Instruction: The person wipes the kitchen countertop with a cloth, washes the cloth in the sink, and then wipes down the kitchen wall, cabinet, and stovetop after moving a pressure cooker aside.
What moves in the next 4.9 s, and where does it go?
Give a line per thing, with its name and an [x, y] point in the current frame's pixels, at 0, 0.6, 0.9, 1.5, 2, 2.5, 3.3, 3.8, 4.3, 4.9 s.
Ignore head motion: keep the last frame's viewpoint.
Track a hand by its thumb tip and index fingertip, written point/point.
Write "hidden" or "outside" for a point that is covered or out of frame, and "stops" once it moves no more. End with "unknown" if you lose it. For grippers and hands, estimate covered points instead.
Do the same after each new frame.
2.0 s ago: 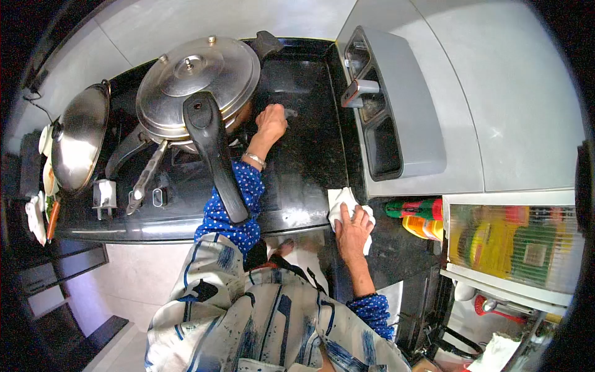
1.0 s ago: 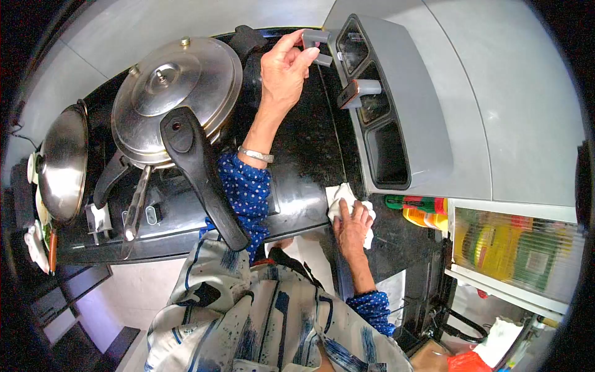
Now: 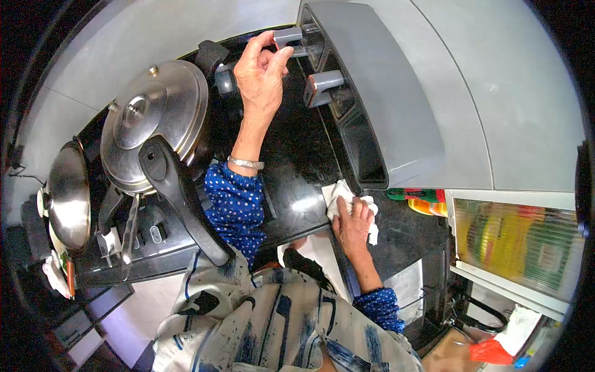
white cloth: [350, 205] [348, 202] [349, 201] [351, 205] [352, 208] [352, 206] [350, 205] [350, 205] [347, 203] [330, 197]
gray-handled knife: [288, 36] [290, 33] [293, 33] [295, 33] [297, 34] [296, 32] [300, 32] [303, 26] [299, 18] [298, 39]
left hand: [292, 49]/[278, 31] [293, 46]/[281, 30] [293, 46]/[281, 31] [298, 43]/[286, 22] [304, 36]/[300, 26] [309, 35]/[300, 23] [314, 33]/[308, 22] [308, 19]/[310, 19] [290, 18]/outside [289, 199]/[290, 184]
right hand: [337, 216]/[342, 196] [338, 216]/[342, 196] [336, 217]/[342, 196] [338, 217]/[344, 197] [339, 217]/[344, 197] [337, 217]/[344, 196] [338, 217]/[344, 197] [337, 218]/[343, 197] [337, 216]/[342, 196] [317, 206]/[311, 191]

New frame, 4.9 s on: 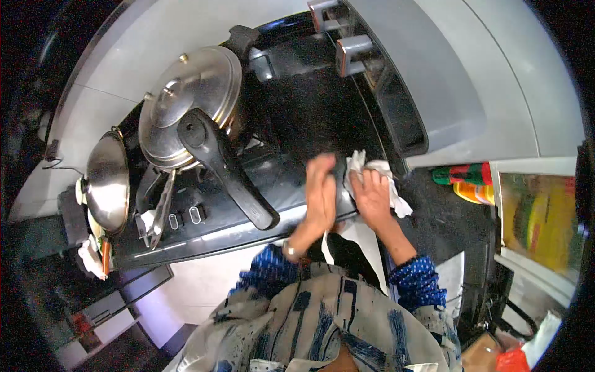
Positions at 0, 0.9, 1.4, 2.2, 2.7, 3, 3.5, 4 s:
white cloth: [374, 177] [332, 148] [314, 41] [331, 16] [352, 127] [333, 54] [403, 137] [397, 135]
left hand: [330, 176]/[330, 159] [276, 216]/[270, 205] [274, 210]/[272, 201] [278, 212]/[280, 207] [276, 216]/[275, 208] [275, 211]/[274, 202] [280, 218]/[276, 207] [276, 218]/[275, 210]
right hand: [360, 186]/[354, 169] [326, 172]/[312, 162] [306, 46]/[296, 38] [319, 24]/[314, 16] [355, 138]/[349, 123] [308, 51]/[308, 41] [396, 147]/[389, 127] [402, 157]/[394, 136]

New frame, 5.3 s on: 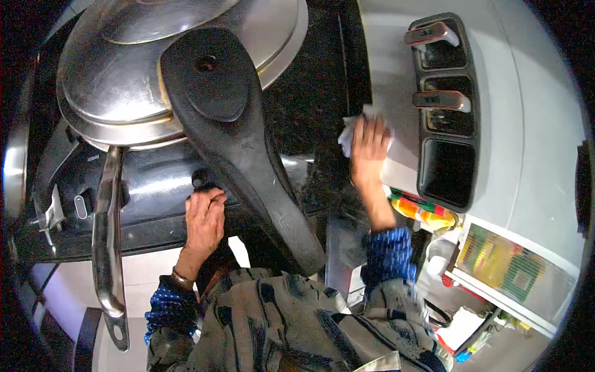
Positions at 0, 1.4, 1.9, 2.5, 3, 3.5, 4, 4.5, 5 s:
white cloth: [363, 130] [293, 139] [284, 33] [322, 155] [355, 6] [357, 169] [375, 130] [376, 149] [376, 162]
left hand: [220, 205]/[223, 196] [220, 206]/[218, 193] [220, 210]/[219, 199] [226, 216]/[224, 198] [219, 209]/[219, 201] [224, 213]/[227, 201] [224, 211]/[228, 197] [226, 215]/[232, 198] [227, 217]/[235, 203]
right hand: [360, 135]/[363, 115] [280, 151]/[265, 140] [274, 35]/[267, 19] [319, 168]/[322, 140] [344, 2]/outside [352, 182]/[355, 165] [379, 147]/[382, 127] [365, 168]/[370, 152] [364, 176]/[374, 161]

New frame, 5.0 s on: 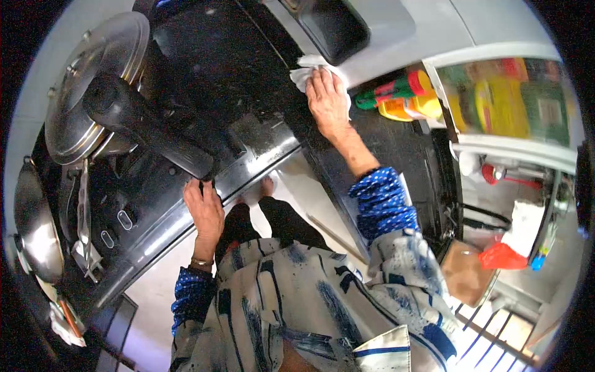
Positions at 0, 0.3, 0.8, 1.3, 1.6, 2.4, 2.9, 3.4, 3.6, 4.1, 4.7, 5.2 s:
white cloth: [316, 76] [320, 82] [296, 104] [298, 92] [356, 157] [423, 230] [416, 230] [423, 212] [409, 196] [404, 187] [390, 193] [403, 199]
left hand: [212, 191]/[210, 176] [212, 188]/[209, 173] [214, 192]/[211, 177] [227, 189]/[225, 173] [235, 192]/[231, 178] [421, 241]/[416, 236] [428, 229]/[423, 228] [433, 205]/[432, 199] [407, 197]/[403, 189] [404, 184]/[392, 184] [394, 190]/[389, 188] [411, 199]/[409, 194]
right hand: [314, 95]/[313, 76] [325, 93]/[321, 72] [297, 123]/[284, 99] [278, 105]/[278, 91] [346, 172]/[351, 156] [430, 235]/[429, 224] [416, 228]/[412, 219] [419, 217]/[420, 211] [407, 208]/[410, 205] [401, 194]/[397, 191] [390, 199]/[390, 198] [405, 197]/[404, 196]

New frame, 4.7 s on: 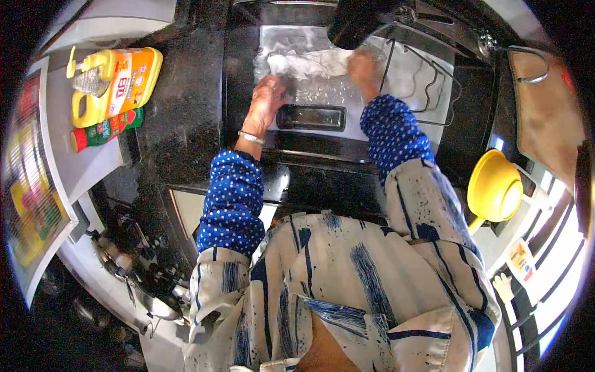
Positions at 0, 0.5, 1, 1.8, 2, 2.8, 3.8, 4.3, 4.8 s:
white cloth: [309, 63] [302, 65] [292, 69] [298, 75] [314, 59] [332, 71] [286, 66] [308, 68] [282, 86]
black faucet lever: [434, 19] [434, 19] [434, 19] [428, 16] [418, 16] [420, 21] stops
left hand: [273, 75]/[277, 74] [285, 68]/[285, 60] [280, 82]/[280, 74] [291, 65]/[286, 64] [324, 70]/[317, 58] [299, 69]/[301, 63] [280, 84]/[275, 84] [291, 58]/[304, 58] [283, 76]/[299, 76]
right hand: [339, 58]/[340, 55] [321, 51]/[325, 48] [269, 82]/[274, 78] [446, 15]/[443, 10] [420, 14]/[432, 2] [367, 37]/[361, 33] [288, 69]/[297, 59] [318, 51]/[322, 54] [265, 92]/[269, 89]

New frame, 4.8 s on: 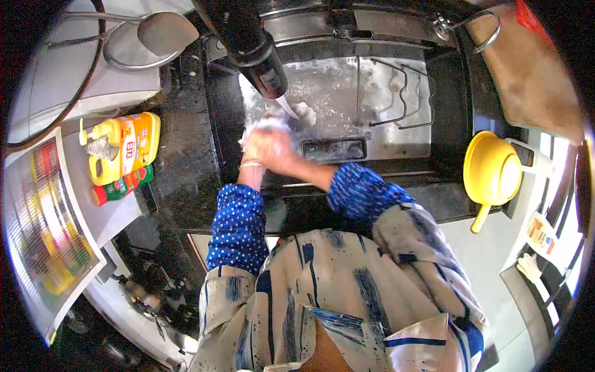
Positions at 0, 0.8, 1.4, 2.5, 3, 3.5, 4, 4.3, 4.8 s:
white cloth: [265, 128] [266, 128] [272, 126] [253, 142] [261, 145] [277, 126] [276, 122] [266, 134] [292, 120]
left hand: [265, 119]/[280, 115] [259, 129]/[268, 123] [257, 125]/[271, 126] [247, 130]/[259, 117] [250, 133]/[259, 124] [252, 132]/[259, 136] [249, 129]/[260, 124] stops
right hand: [250, 138]/[253, 134] [271, 110]/[274, 114] [271, 130]/[274, 122] [244, 126]/[254, 129] [260, 119]/[264, 113] [281, 115]/[283, 108] [292, 96]/[290, 91] [262, 143]/[264, 133] [310, 96]/[313, 96]

